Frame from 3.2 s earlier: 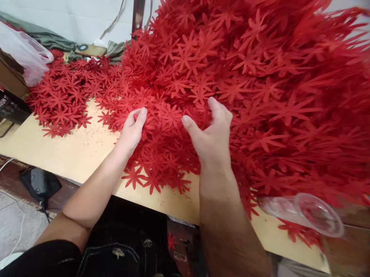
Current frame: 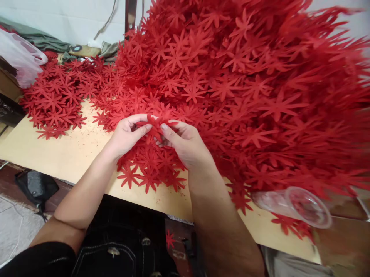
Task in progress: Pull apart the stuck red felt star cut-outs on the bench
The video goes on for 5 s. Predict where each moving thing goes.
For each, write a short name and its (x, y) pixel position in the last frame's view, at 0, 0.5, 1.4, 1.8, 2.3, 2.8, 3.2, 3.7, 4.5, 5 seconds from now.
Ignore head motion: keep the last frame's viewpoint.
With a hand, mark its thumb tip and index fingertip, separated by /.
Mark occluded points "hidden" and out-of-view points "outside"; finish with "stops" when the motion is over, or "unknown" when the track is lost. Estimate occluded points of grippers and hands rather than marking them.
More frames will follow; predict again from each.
stack of red felt stars: (157, 125) (164, 129) (143, 113) (156, 124) (159, 127) (154, 122) (165, 125) (164, 127) (173, 123) (151, 118)
left hand: (159, 127)/(156, 123) (162, 137)/(168, 119) (144, 116)/(136, 107) (163, 122)/(149, 134) (160, 129)/(159, 122) (149, 118)/(152, 107) (152, 125)/(157, 123) (159, 129)/(157, 127) (166, 127)/(165, 120) (143, 117)/(141, 115)
right hand: (161, 126)/(159, 128) (155, 132)/(168, 134) (171, 132)/(178, 115) (153, 126)/(153, 127) (161, 126)/(164, 126) (187, 119)/(190, 122) (180, 117)/(182, 128) (170, 125)/(167, 121) (176, 122)/(179, 138) (175, 132)/(180, 130)

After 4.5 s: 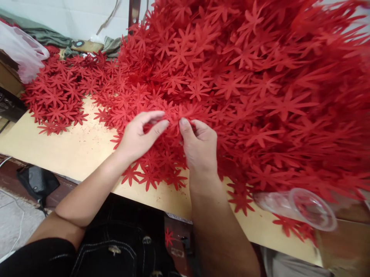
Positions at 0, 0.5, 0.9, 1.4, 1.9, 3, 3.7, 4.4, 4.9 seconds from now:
stack of red felt stars: (175, 120) (152, 115) (164, 126) (166, 127) (197, 118) (163, 127) (165, 130) (166, 131) (167, 133)
left hand: (167, 124)/(166, 117) (143, 114)/(141, 111) (165, 130)/(161, 131) (173, 127)/(160, 136) (164, 125)/(167, 133) (169, 128)/(158, 134) (164, 130)/(155, 141) (164, 131)/(166, 121) (160, 132)/(164, 131)
right hand: (177, 118)/(180, 135) (176, 129)/(181, 127) (164, 129)/(165, 128) (164, 134)/(166, 126) (197, 118)/(204, 121) (189, 122)/(184, 117) (200, 118)/(201, 122) (175, 133)/(174, 130) (164, 139)/(166, 133)

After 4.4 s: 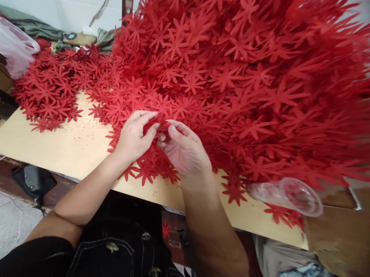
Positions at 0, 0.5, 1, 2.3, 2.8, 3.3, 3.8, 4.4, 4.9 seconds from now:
stack of red felt stars: (161, 125) (162, 127) (160, 129) (168, 134) (170, 133) (172, 134) (178, 131) (179, 130) (175, 132)
left hand: (158, 125)/(161, 115) (155, 126)/(159, 126) (156, 126)/(153, 128) (168, 135)/(173, 127) (161, 131)/(163, 130) (164, 137)/(172, 131) (168, 128)/(165, 126) (149, 118)/(148, 110) (174, 136)/(173, 136)
right hand: (169, 126)/(169, 124) (158, 133)/(161, 128) (159, 128)/(160, 132) (173, 124)/(172, 138) (174, 128)/(175, 135) (175, 127)/(174, 130) (186, 125)/(188, 133) (184, 130)/(190, 128) (177, 128)/(180, 128)

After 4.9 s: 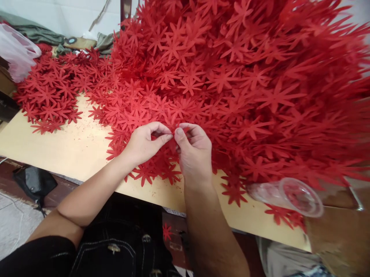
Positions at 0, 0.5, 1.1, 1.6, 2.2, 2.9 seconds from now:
stack of red felt stars: (173, 134) (191, 130) (182, 129) (189, 138) (176, 125) hidden
left hand: (172, 138)/(171, 138) (168, 124)/(169, 118) (186, 130)/(182, 131) (102, 82)/(106, 74) (83, 81)/(80, 79) (159, 120)/(168, 96)
right hand: (175, 130)/(177, 129) (195, 130)/(202, 124) (185, 121)/(186, 122) (204, 132)/(205, 123) (187, 122)/(185, 120) (181, 110)/(161, 130)

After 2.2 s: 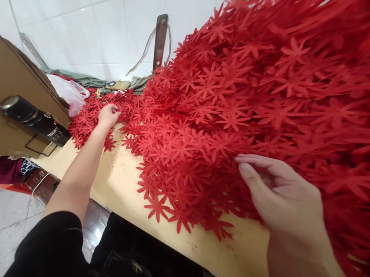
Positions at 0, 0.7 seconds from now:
left hand: (120, 113)/(119, 111) (203, 162)/(214, 139)
right hand: (240, 165)/(236, 160) (232, 155)/(204, 170)

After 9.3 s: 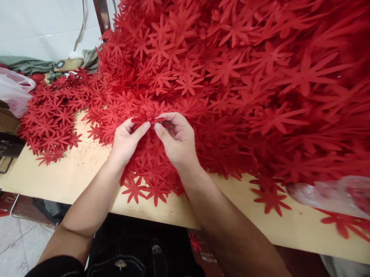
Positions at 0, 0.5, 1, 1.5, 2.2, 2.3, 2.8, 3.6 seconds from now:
stack of red felt stars: (149, 119) (150, 125) (153, 127) (158, 134) (153, 130) (152, 129) (157, 131) (157, 135)
left hand: (155, 125)/(150, 121) (155, 121)/(146, 136) (162, 130)/(157, 131) (166, 135)/(159, 135) (157, 125)/(142, 139) (156, 125)/(144, 139) (164, 130)/(153, 137) (165, 129)/(156, 135)
right hand: (154, 125)/(157, 121) (148, 132)/(149, 124) (156, 125)/(157, 121) (176, 111)/(178, 117) (159, 125)/(162, 109) (150, 131)/(151, 119) (185, 111)/(177, 107) (161, 118)/(160, 125)

